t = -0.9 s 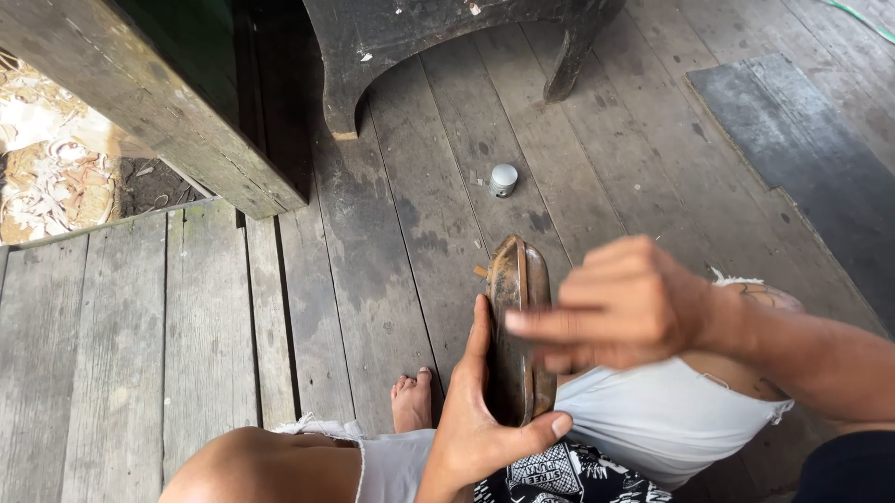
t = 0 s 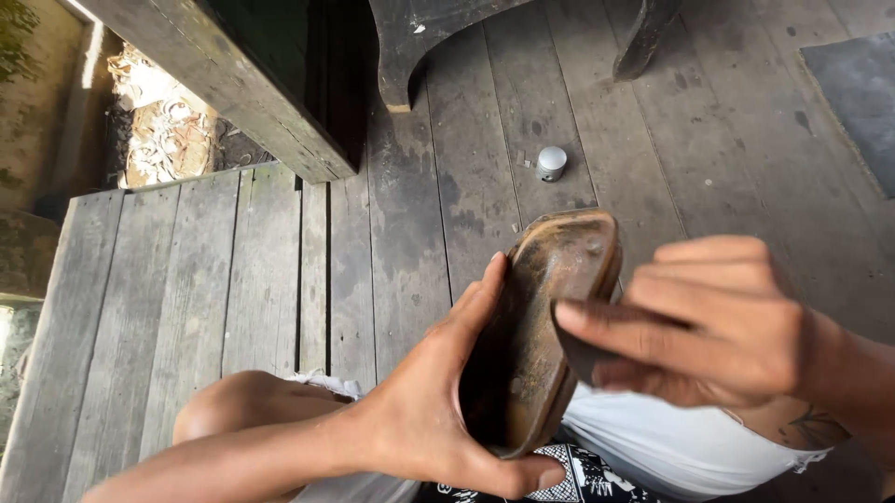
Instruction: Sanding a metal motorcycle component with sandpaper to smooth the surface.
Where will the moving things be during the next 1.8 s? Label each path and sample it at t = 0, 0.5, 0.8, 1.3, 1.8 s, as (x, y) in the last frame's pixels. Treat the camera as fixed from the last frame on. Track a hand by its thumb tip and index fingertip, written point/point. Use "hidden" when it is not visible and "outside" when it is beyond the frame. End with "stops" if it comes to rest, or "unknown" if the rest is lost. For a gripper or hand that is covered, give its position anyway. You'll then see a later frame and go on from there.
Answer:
rusty metal motorcycle cover: (541, 333) (515, 313) (503, 311) (498, 301) (508, 301)
dark piece of sandpaper: (583, 355) (563, 324) (548, 336) (539, 262) (544, 321)
left hand: (541, 471)/(510, 258) (535, 448)/(475, 250) (528, 443)/(460, 249) (517, 445)/(463, 246) (518, 444)/(471, 242)
right hand: (595, 349)/(569, 300) (579, 337)/(551, 287) (562, 342)/(534, 294) (557, 310)/(525, 264) (554, 344)/(523, 301)

